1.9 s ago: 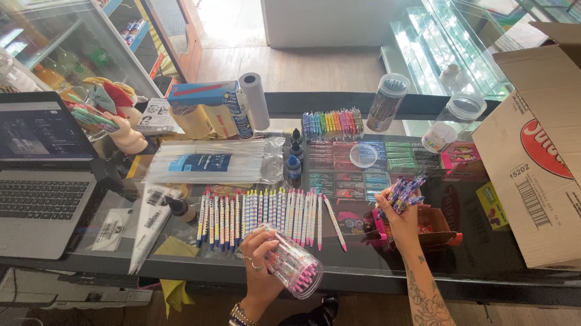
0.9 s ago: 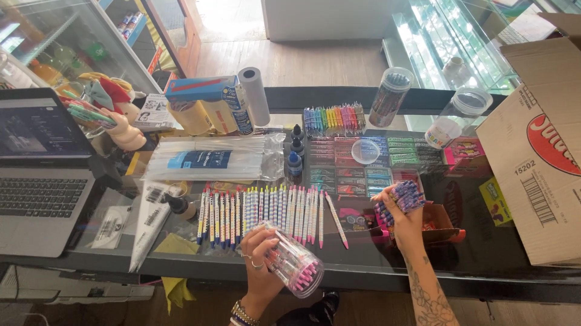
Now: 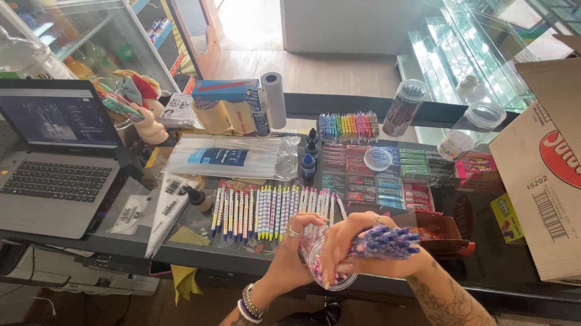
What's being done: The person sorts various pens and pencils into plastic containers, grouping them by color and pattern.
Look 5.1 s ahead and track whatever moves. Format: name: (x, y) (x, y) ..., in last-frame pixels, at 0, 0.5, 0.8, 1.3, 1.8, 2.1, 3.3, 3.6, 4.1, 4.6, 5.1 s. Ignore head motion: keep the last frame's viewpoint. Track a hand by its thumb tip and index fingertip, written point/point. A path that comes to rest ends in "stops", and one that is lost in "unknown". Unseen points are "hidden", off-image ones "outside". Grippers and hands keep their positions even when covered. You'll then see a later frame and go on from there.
clear jar of pink patterned pens: (327, 258) (331, 269) (333, 275) (334, 265) (329, 260) (329, 251) (310, 240) (329, 239) (334, 251) (331, 246) (322, 232)
bunch of purple patterned pens: (383, 244) (353, 277) (345, 272) (338, 256) (331, 250) (326, 241) (310, 225) (329, 224) (336, 242) (333, 235) (321, 220)
clear round plastic lid: (378, 158) (378, 158) (378, 158) (378, 158) (378, 158) (378, 158) (389, 174) (404, 189) (381, 229) (418, 252) (407, 244)
left hand: (338, 269)/(321, 226) (339, 271)/(329, 232) (341, 267)/(330, 232) (339, 274)/(331, 233) (341, 276)/(325, 232) (340, 275)/(323, 229) (327, 268)/(308, 237) (340, 268)/(314, 225) (340, 264)/(326, 224) (334, 262)/(323, 222) (330, 265)/(319, 225)
right hand: (339, 269)/(339, 258) (343, 281)/(311, 297) (325, 280)/(308, 285) (321, 271)/(313, 270) (358, 237)/(340, 237) (373, 245)/(357, 229) (388, 176)/(389, 166) (425, 187)/(396, 167) (379, 253)/(392, 195) (416, 276)/(417, 232) (414, 266)/(410, 226)

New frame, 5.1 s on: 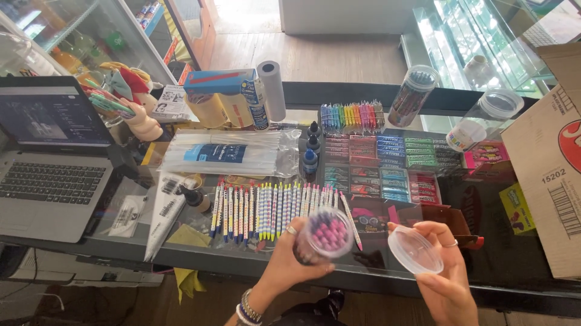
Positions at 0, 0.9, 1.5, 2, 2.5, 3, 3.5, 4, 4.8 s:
clear jar of pink patterned pens: (323, 237) (351, 240) (355, 247) (362, 263) (363, 260) (357, 249) (359, 261) (356, 258) (354, 259)
clear round plastic lid: (415, 252) (398, 277) (399, 258) (393, 221) (388, 215) (387, 212) (373, 228) (380, 213) (376, 216)
left hand: (332, 272)/(320, 229) (355, 276)/(337, 227) (359, 293)/(343, 229) (334, 292)/(371, 260) (352, 298)/(349, 242) (320, 253)/(370, 260) (369, 305)/(351, 244) (336, 275)/(365, 254) (343, 285)/(356, 257)
right hand: (422, 276)/(417, 230) (416, 287)/(391, 244) (423, 259)/(391, 228) (408, 230)/(365, 203) (373, 215)/(357, 203) (393, 200)/(355, 196) (373, 236)/(353, 213) (397, 220)/(360, 202) (389, 213)/(353, 201)

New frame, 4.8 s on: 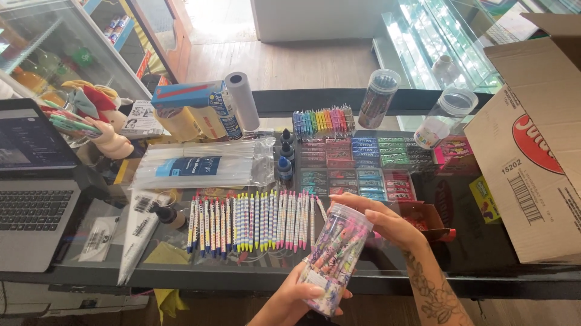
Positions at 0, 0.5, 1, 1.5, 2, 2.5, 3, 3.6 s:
clear jar of pink patterned pens: (334, 259) (332, 255) (331, 259) (336, 258) (361, 247) (372, 230) (402, 214) (425, 184)
clear round plastic lid: (350, 215) (347, 211) (346, 215) (350, 214) (363, 204) (376, 185) (419, 177) (448, 180)
left hand: (324, 286)/(338, 257) (313, 278)/(340, 255) (329, 295)/(328, 250) (336, 293)/(326, 247) (326, 277)/(338, 255) (317, 272)/(327, 257) stops
right hand: (363, 211)/(330, 202) (369, 213)/(334, 192) (345, 210)/(321, 207) (342, 215)/(330, 205) (371, 208)/(360, 201) (389, 189)/(370, 179) (406, 211)/(435, 151) (406, 214)/(483, 152)

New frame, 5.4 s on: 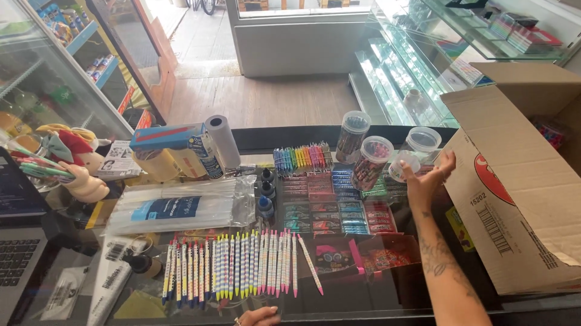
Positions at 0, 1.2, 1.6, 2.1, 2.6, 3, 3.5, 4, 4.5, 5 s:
clear jar with striped white label: (413, 156) (356, 257) (383, 258) (359, 278) outside outside stops
clear round plastic lid: (423, 139) (339, 237) (336, 226) (341, 233) stops
bunch of pink-tipped white pens: (277, 263) (277, 263) (277, 263) (277, 263) (277, 263) (271, 256) (281, 251) (283, 241) (283, 231) (313, 241)
right hand: (404, 161)/(453, 151) (344, 274)/(370, 244) (357, 265)/(388, 245) (353, 288)/(367, 261) (333, 287)/(322, 260) (264, 266)/(291, 230) (278, 267)/(299, 230) (273, 257)/(309, 226) (298, 242)/(301, 221) (300, 243)/(312, 221)

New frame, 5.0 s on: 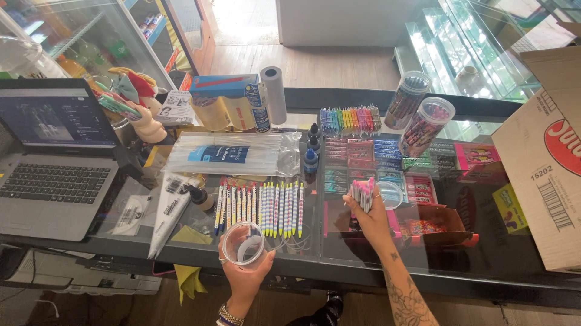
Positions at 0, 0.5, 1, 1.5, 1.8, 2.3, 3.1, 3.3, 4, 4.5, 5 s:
clear jar with striped white label: (245, 246) (245, 245) (322, 259) (334, 261) (337, 258) (335, 254) (346, 262) (349, 265) (347, 274) (343, 263) (341, 258)
bunch of pink-tipped white pens: (362, 197) (361, 201) (407, 241) (380, 217) (368, 224) (360, 241) (374, 262) (383, 267) (356, 276) (353, 269) (352, 265)
left hand: (272, 252)/(239, 229) (273, 252)/(241, 229) (338, 274)/(322, 230) (348, 284)/(335, 232) (351, 283)/(336, 216) (350, 278)/(339, 231) (353, 281)/(346, 239) (354, 283)/(349, 239) (353, 274)/(349, 248) (358, 264)/(347, 244) (353, 262)/(346, 235)
right hand: (347, 198)/(359, 181) (345, 206)/(343, 206) (365, 254)/(368, 244) (346, 225)/(346, 225) (337, 231)/(337, 230) (332, 248)/(329, 248) (350, 255)/(339, 256) (359, 261)/(344, 257) (362, 287)/(358, 268) (365, 298)/(360, 295) (364, 290)/(366, 280)

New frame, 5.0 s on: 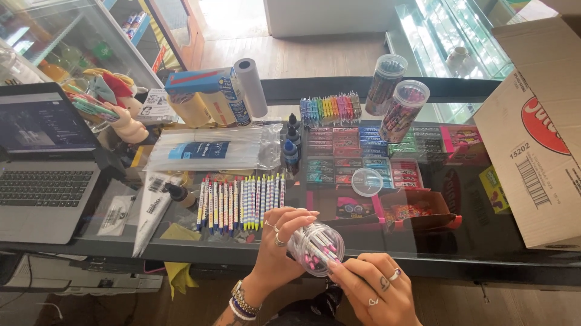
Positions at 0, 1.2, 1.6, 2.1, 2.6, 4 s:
clear jar with striped white label: (310, 245) (298, 227) (333, 239) (339, 252) (299, 254) (211, 270)
bunch of pink-tipped white pens: (316, 250) (297, 218) (335, 231) (339, 242) (296, 244) (208, 260)
left hand: (323, 247)/(313, 222) (306, 225)/(293, 186) (313, 235)/(296, 194) (297, 233)/(301, 210) (306, 256)/(301, 231) (217, 267)/(214, 254)
right hand: (332, 274)/(332, 265) (331, 253)/(335, 216) (331, 256)/(332, 227) (349, 265)/(331, 235) (326, 264)/(319, 249) (262, 209)/(269, 179)

